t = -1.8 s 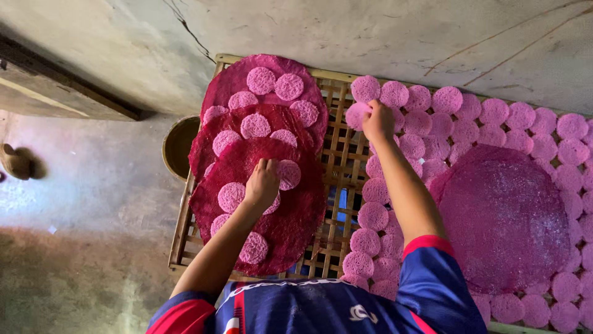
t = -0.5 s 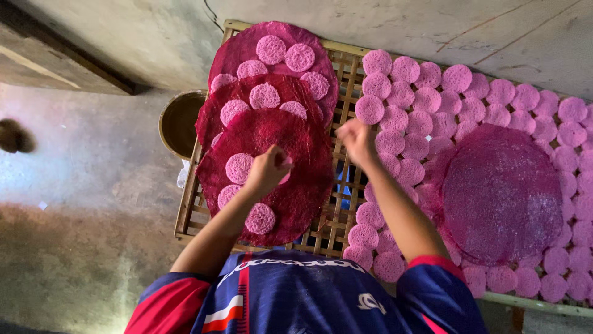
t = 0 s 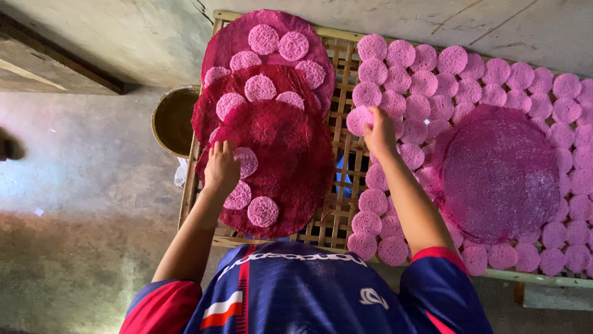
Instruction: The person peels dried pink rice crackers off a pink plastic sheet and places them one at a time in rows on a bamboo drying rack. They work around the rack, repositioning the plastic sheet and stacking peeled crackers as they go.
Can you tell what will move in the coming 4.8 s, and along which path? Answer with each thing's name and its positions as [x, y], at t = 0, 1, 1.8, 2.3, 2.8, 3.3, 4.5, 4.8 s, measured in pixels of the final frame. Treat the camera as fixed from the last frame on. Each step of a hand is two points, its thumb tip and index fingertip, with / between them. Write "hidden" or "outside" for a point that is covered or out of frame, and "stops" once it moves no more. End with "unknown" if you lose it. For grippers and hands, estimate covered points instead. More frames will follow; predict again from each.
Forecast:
dark red plastic sheet: [268, 169] [268, 169] [268, 169] [268, 169] [268, 169] [271, 170] [481, 133] [498, 185]
pink rice cracker: [244, 162] [355, 143] [357, 148] stops
pink rice cracker: [237, 195] [237, 195] [236, 194] [297, 213] [351, 195] [345, 198] stops
pink rice cracker: [263, 212] [266, 214] [349, 170] stops
left hand: [238, 159]/[229, 143] [266, 211]/[263, 200] [231, 195]/[223, 177] [297, 223]/[293, 206] [277, 224]/[280, 204] [261, 207]/[263, 190] [245, 147]/[240, 135] [284, 104]/[276, 80]
right hand: [364, 123]/[369, 107] [361, 145]/[364, 127] [354, 171]/[357, 156] [296, 212]/[290, 207] [359, 194]/[368, 180] [367, 167]/[377, 161] [535, 187]/[541, 194] [533, 205]/[540, 217]

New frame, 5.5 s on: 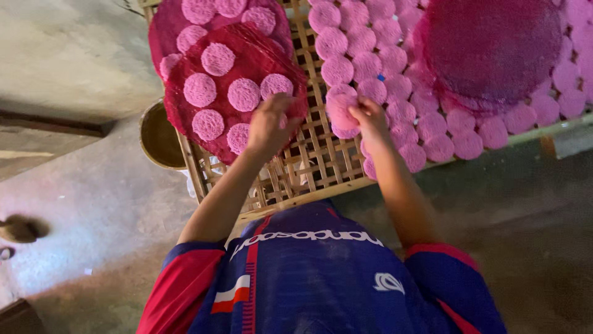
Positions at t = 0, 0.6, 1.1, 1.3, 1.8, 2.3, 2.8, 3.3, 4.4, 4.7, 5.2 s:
pink rice cracker: [343, 111] [349, 149] stops
pink rice cracker: [279, 122] [293, 125] [355, 176] [356, 174] [354, 166] stops
pink rice cracker: [276, 88] [276, 88] [279, 93] [280, 93] [308, 61] outside outside stops
pink rice cracker: [218, 58] [218, 58] [218, 58] [218, 58] [218, 58] [220, 60] [269, 32] outside stops
pink rice cracker: [244, 95] [244, 95] [244, 95] [244, 95] [244, 95] [244, 95] [244, 95] [251, 95] [294, 20] stops
pink rice cracker: [199, 90] [199, 90] [199, 90] [199, 90] [199, 90] [199, 90] [199, 90] [199, 90] [276, 77] [301, 47] [300, 48]
pink rice cracker: [241, 138] [241, 138] [241, 138] [241, 138] [241, 138] [241, 138] [241, 138] [241, 138] [241, 138] [249, 133] [288, 108]
left hand: [299, 121]/[289, 98] [298, 125]/[296, 129] [278, 103]/[268, 77] [277, 89]/[266, 79] [277, 81]/[262, 69] [215, 71]/[201, 69] [263, 56]/[252, 47] [245, 98]/[240, 92] [281, 99]/[273, 90] [242, 139]/[240, 123] [277, 115]/[278, 109]
right hand: [351, 108]/[350, 101] [345, 148]/[354, 134] [357, 176]/[361, 162] [356, 173]/[364, 153] [308, 57]/[304, 51] outside [276, 30]/[272, 25] [293, 0]/outside [283, 75]/[279, 72] [307, 46]/[301, 28] [292, 101]/[287, 101]

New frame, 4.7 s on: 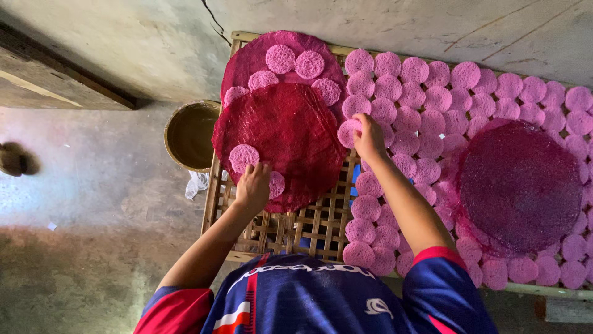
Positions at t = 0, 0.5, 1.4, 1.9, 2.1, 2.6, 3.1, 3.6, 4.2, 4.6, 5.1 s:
dark red plastic sheet: [279, 148] [279, 148] [277, 144] [277, 124] [246, 103] [425, 149] [498, 192] stops
magenta plastic sheet: [283, 67] [283, 67] [283, 67] [283, 67] [283, 67] [283, 67] [270, 99] [263, 135] [258, 155] stops
pink rice cracker: [272, 185] [318, 180] [345, 158] [345, 158] [345, 158] [345, 158] [345, 158] [345, 158] [345, 158] [345, 158] hidden
pink rice cracker: [244, 159] [244, 159] [325, 185] [341, 178] [339, 180] stops
pink rice cracker: [309, 64] [309, 64] [309, 64] [309, 64] [309, 64] [309, 64] [309, 64] [284, 109] [269, 116] [324, 57] [309, 41]
pink rice cracker: [280, 58] [280, 58] [280, 58] [280, 58] [280, 58] [280, 58] [280, 58] [254, 105] [246, 121] [251, 124] [266, 87]
pink rice cracker: [325, 91] [325, 91] [325, 91] [325, 91] [325, 91] [325, 91] [325, 91] [299, 137] [299, 151] stops
pink rice cracker: hidden hidden hidden hidden [294, 111] [294, 111] [294, 111] [269, 138] [267, 159] stops
pink rice cracker: [263, 81] [263, 81] [263, 81] [263, 81] [263, 81] [263, 81] [263, 81] [239, 130] [237, 150] stops
pink rice cracker: hidden hidden hidden hidden hidden [233, 113] [233, 113] [212, 150] [218, 174] stops
pink rice cracker: hidden hidden hidden hidden [291, 143] [291, 143] [291, 143] [268, 166] [270, 188] stops
pink rice cracker: hidden hidden hidden hidden [320, 133] [320, 133] [320, 133] [297, 168] [300, 176] stops
left hand: [262, 183]/[267, 168] [305, 181]/[308, 175] [301, 210]/[297, 181] [252, 168]/[251, 164] [201, 146]/[201, 148] [275, 155]/[274, 140] [262, 158]/[261, 150] [242, 183]/[252, 177] [242, 127]/[232, 117] [248, 119]/[239, 106] [275, 92]/[267, 84]
right hand: [354, 129]/[355, 114] [322, 171]/[318, 168] [328, 182]/[327, 174] [347, 172]/[355, 156] [340, 170]/[349, 155] [469, 182]/[481, 171] [534, 224]/[570, 234] [360, 144]/[365, 135] [276, 127]/[277, 116] [327, 57]/[334, 48] [290, 71]/[282, 82]

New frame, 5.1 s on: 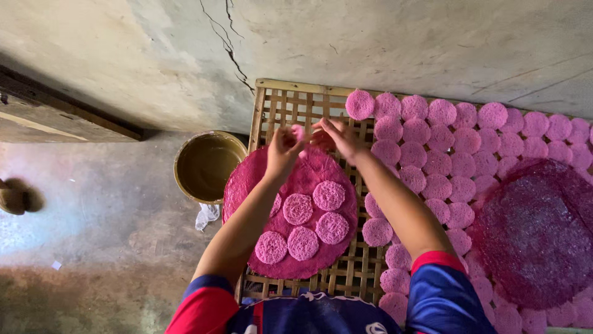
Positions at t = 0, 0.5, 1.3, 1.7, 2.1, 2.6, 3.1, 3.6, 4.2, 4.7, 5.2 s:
pink rice cracker: [297, 138] [330, 103] stops
pink rice cracker: [329, 195] [329, 195] [327, 187] [317, 105] [310, 97] stops
pink rice cracker: [297, 209] [297, 209] [305, 210] [297, 194] [262, 159] [276, 98] [283, 96] stops
pink rice cracker: [272, 204] [272, 204] [272, 204] [272, 204] [272, 204] [273, 196] [272, 199] [347, 147] [364, 129] stops
pink rice cracker: [247, 225] [247, 225] [247, 225] [247, 225] [247, 225] [251, 221] [256, 217] [261, 213] [257, 212] [326, 134] [337, 127]
left hand: [304, 139]/[295, 131] [261, 204]/[262, 187] [306, 201]/[300, 199] [298, 201]/[295, 192] [265, 160]/[257, 156] [274, 203]/[269, 183] [270, 194]/[264, 188] [267, 210]/[259, 193] [246, 203]/[254, 201] [247, 217]/[244, 200] [300, 236]/[302, 219]
right hand: [321, 121]/[311, 129] [333, 97]/[335, 88] [329, 192]/[331, 189] [315, 101]/[318, 85] [292, 109]/[294, 99] [280, 94]/[277, 82] [285, 131]/[285, 136] [349, 142]/[347, 137] [279, 190]/[280, 187] [327, 128]/[327, 118] [323, 172]/[326, 163]

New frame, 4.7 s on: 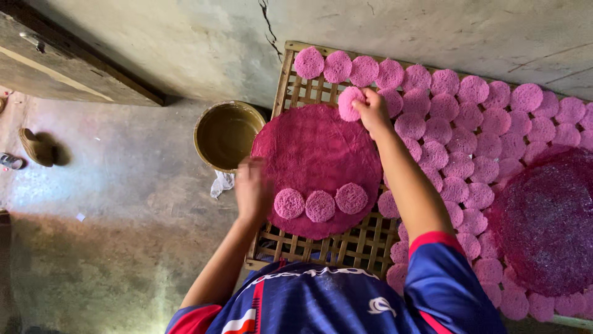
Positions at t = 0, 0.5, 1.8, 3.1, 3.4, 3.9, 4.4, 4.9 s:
magenta plastic sheet: [316, 172] [316, 172] [316, 172] [316, 172] [316, 172] [312, 178] [280, 182] [264, 183]
pink rice cracker: [350, 104] [363, 96] [363, 96] [363, 96] [363, 96] [363, 96] hidden hidden
pink rice cracker: [320, 206] [319, 208] [333, 92] [337, 93] [337, 93] [337, 93] hidden hidden
pink rice cracker: [351, 199] [351, 199] [309, 198] [305, 86] [303, 95] stops
pink rice cracker: [289, 203] [289, 203] [289, 203] [301, 206] [303, 205] [382, 140] stops
left hand: [265, 179]/[263, 162] [313, 205]/[317, 189] [307, 195]/[306, 189] [298, 207]/[292, 192] [311, 200]/[300, 201] [259, 179]/[243, 165] [233, 193]/[231, 178] [230, 196]/[228, 180]
right hand: [351, 99]/[352, 88] [343, 143]/[347, 133] [334, 85]/[337, 66] [318, 90]/[315, 81] [308, 177]/[321, 187] [380, 134]/[384, 120] [391, 138]/[409, 119] [557, 258]/[587, 272]

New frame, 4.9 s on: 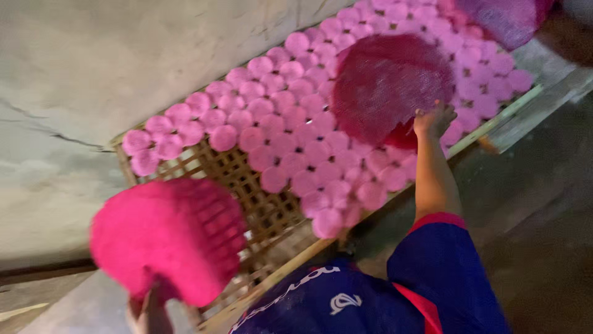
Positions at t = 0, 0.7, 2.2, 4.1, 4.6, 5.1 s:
dark red plastic sheet: [394, 90] [368, 95] [459, 10] hidden hidden hidden
magenta plastic sheet: [169, 241] [243, 207] outside outside stops
stack of purple plastic sheets: [394, 95] [381, 94] outside outside stops
left hand: [153, 277]/[143, 265] [244, 211]/[229, 197] [356, 123]/[342, 110] [350, 189]/[335, 179] [332, 194]/[316, 184] [346, 179]/[330, 172]
right hand: [416, 106]/[437, 97] [408, 79]/[441, 63] outside unknown

